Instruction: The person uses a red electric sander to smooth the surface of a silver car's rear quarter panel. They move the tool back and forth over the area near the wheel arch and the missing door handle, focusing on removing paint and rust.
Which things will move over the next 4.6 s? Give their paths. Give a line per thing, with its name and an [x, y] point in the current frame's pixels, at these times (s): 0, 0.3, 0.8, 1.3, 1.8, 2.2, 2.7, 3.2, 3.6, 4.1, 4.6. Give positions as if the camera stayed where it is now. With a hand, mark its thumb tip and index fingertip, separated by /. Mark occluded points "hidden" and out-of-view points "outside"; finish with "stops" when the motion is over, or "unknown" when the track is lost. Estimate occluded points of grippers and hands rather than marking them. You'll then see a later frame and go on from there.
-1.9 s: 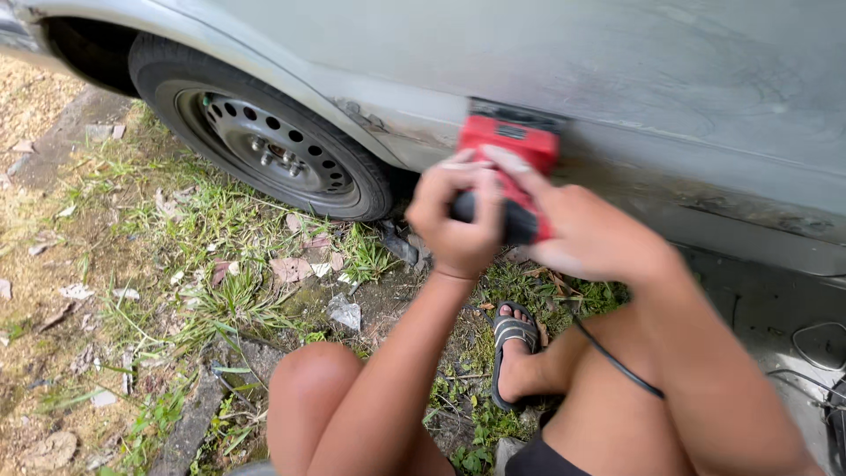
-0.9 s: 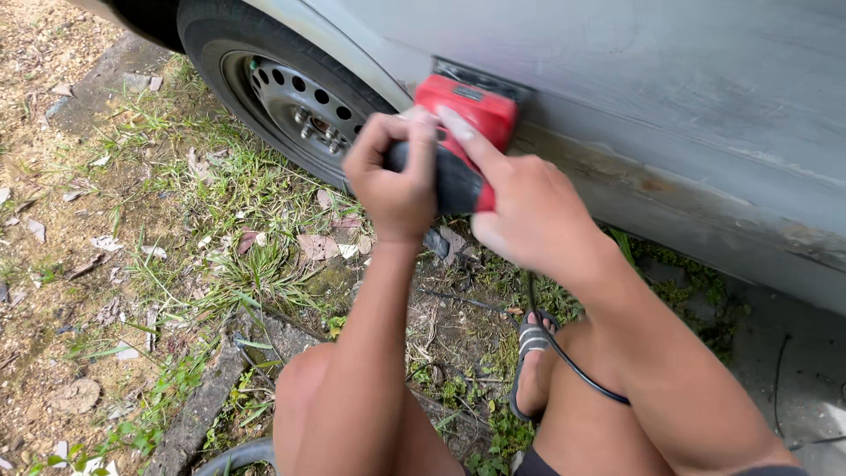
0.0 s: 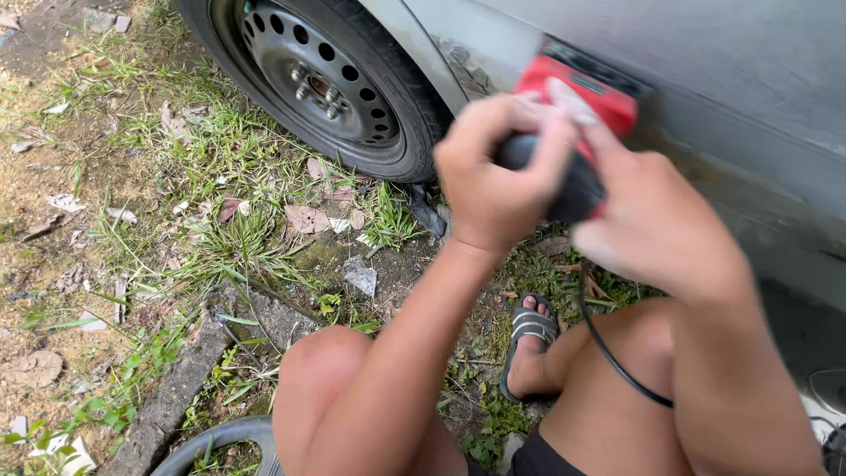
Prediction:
red and black electric sander: [575, 122] [581, 126] [736, 200] [479, 83] [540, 109] [497, 81] [586, 129] [536, 105] [568, 117] [526, 113] [604, 146]
left hand: [559, 126]/[545, 142] [559, 125]/[546, 150] [769, 222]/[737, 236] [452, 81]/[443, 102] [517, 113]/[505, 127] [468, 83]/[459, 103] [566, 124]/[551, 144] [511, 112]/[500, 131] [556, 129]/[547, 136] [474, 108]/[481, 119] [582, 142]/[573, 155]
right hand: [599, 235]/[570, 108] [595, 239]/[572, 110] [729, 291]/[743, 174] [511, 197]/[469, 59] [571, 231]/[549, 96] [527, 200]/[491, 69] [607, 247]/[590, 107] [568, 227]/[535, 104] [591, 238]/[567, 101] [511, 234]/[524, 109] [570, 247]/[594, 127]

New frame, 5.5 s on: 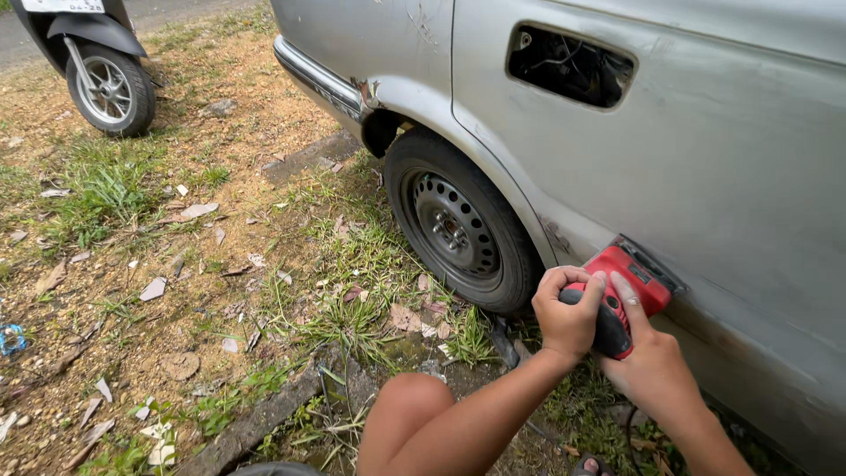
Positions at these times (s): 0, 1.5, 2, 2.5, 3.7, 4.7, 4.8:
red and black electric sander: [619, 294] [515, 241] [505, 231] [509, 208] [517, 205] [507, 219] [498, 236]
left hand: [598, 283]/[593, 293] [515, 262]/[488, 249] [500, 246]/[473, 232] [506, 227]/[476, 212] [514, 231]/[486, 215] [505, 244]/[480, 229] [493, 251]/[470, 239]
right hand: [594, 358]/[616, 283] [497, 293]/[517, 257] [485, 289]/[510, 236] [482, 270]/[514, 222] [478, 299]/[506, 251] [480, 277]/[520, 233] [477, 291]/[505, 241]

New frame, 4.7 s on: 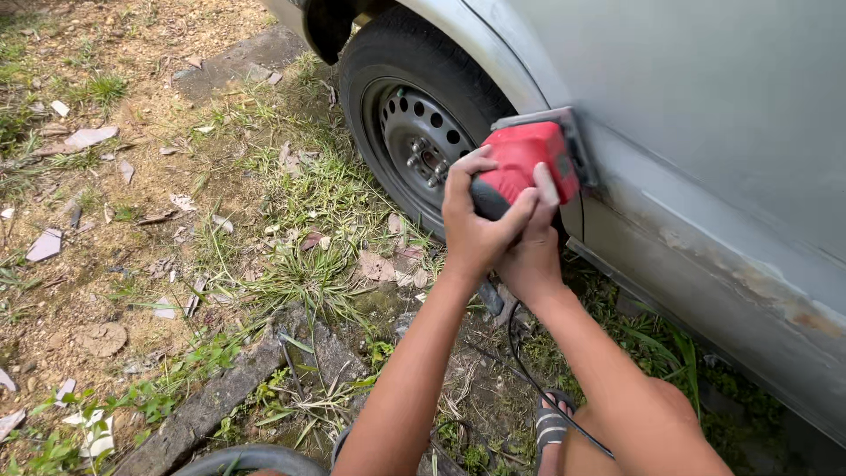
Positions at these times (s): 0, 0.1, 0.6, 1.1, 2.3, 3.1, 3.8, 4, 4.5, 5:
red and black electric sander: [531, 163] [514, 187] [548, 205] [524, 170] [525, 182] [505, 175] [520, 183] [524, 189] [524, 182] [524, 201]
left hand: [536, 204]/[496, 181] [513, 211]/[477, 192] [569, 240]/[527, 218] [531, 198]/[490, 180] [525, 206]/[488, 189] [506, 189]/[477, 170] [514, 214]/[486, 201] [500, 204]/[487, 203] [484, 190]/[491, 204] [503, 208]/[505, 219]
right hand: [485, 242]/[541, 180] [479, 258]/[519, 192] [512, 274]/[564, 213] [484, 251]/[530, 183] [489, 258]/[529, 191] [474, 239]/[513, 175] [490, 259]/[518, 201] [486, 258]/[523, 197] [481, 257]/[535, 199] [501, 255]/[555, 214]

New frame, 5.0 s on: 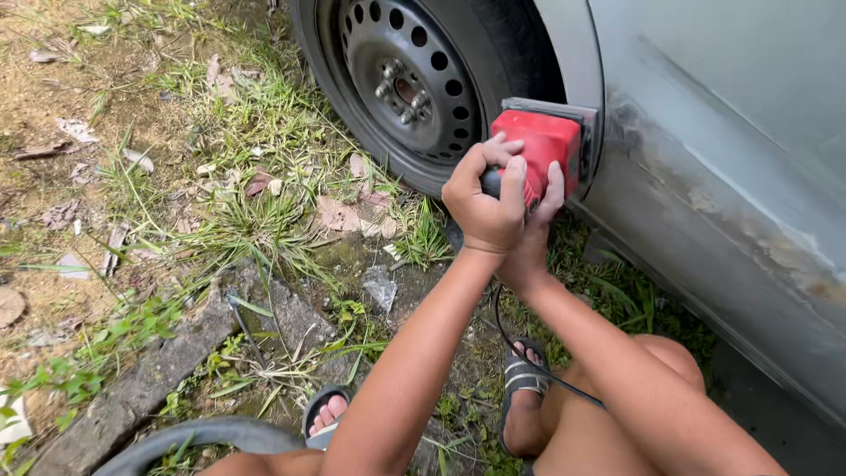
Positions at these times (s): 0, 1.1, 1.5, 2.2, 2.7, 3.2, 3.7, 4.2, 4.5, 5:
red and black electric sander: [537, 152] [528, 143] [533, 137] [536, 170] [550, 149] [558, 153] [548, 179] [551, 171] [558, 150] [547, 148]
left hand: [522, 161]/[521, 175] [509, 153]/[507, 167] [505, 146]/[509, 159] [508, 173]/[512, 190] [517, 166]/[520, 181] [540, 173]/[535, 182] [531, 188]/[528, 202] [529, 183]/[531, 198] [554, 167]/[552, 187] [528, 160]/[528, 181]
right hand: [498, 213]/[563, 168] [517, 174]/[544, 153] [508, 181]/[573, 149] [504, 217]/[582, 181] [497, 211]/[574, 166] [493, 218]/[574, 169] [490, 231]/[573, 181] [509, 220]/[577, 196] [513, 217]/[567, 188] [490, 227]/[571, 171]

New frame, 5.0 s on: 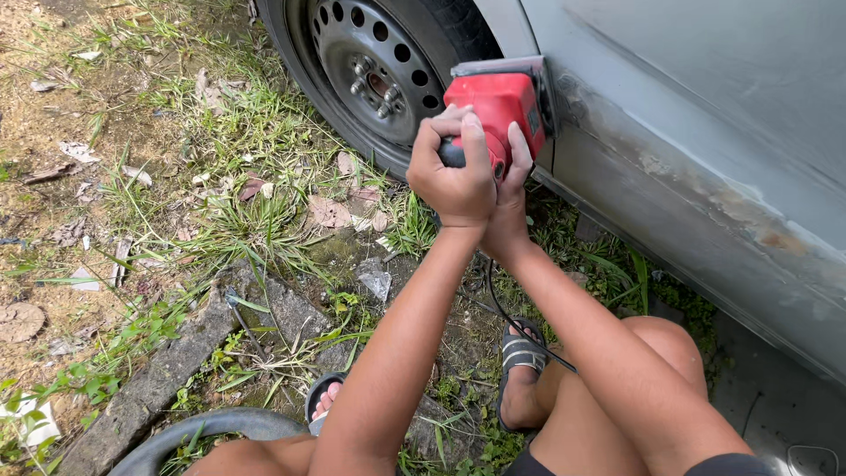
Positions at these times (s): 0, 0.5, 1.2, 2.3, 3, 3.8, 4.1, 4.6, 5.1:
red and black electric sander: [494, 114] [523, 185] [544, 188] [517, 176] [515, 157] [523, 207] [526, 213] [524, 198] [522, 218]
left hand: [469, 126]/[472, 147] [531, 206]/[482, 176] [563, 224]/[497, 199] [525, 207]/[494, 202] [519, 206]/[470, 180] [528, 232]/[491, 215] [524, 228]/[493, 218] [517, 215]/[495, 213] [517, 216]/[490, 215]
right hand: [456, 199]/[525, 135] [493, 240]/[532, 198] [521, 246]/[571, 189] [541, 252]/[544, 173] [542, 231]/[577, 184] [534, 265]/[549, 210] [547, 272]/[548, 213] [542, 265]/[535, 203] [534, 270]/[537, 215]

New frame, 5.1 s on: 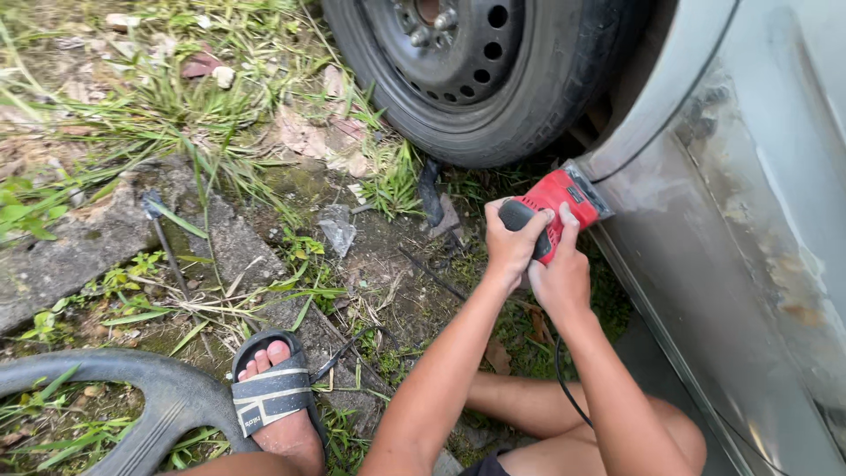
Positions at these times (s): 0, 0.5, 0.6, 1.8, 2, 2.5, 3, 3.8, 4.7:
red and black electric sander: [553, 212] [558, 198] [545, 192] [554, 185] [538, 174] [693, 267] [617, 201] [669, 229] [653, 254]
left hand: [558, 209]/[517, 198] [551, 205]/[515, 190] [542, 199]/[508, 189] [568, 219]/[521, 183] [564, 216]/[521, 183] [691, 332]/[686, 288] [632, 254]/[592, 210] [685, 267]/[670, 264] [627, 246]/[631, 276]
right hand: [542, 267]/[564, 213] [541, 261]/[566, 206] [536, 256]/[558, 202] [534, 249]/[577, 204] [555, 217]/[568, 188] [577, 250]/[602, 218] [601, 304]/[641, 271] [610, 303]/[671, 247] [601, 331]/[650, 265]

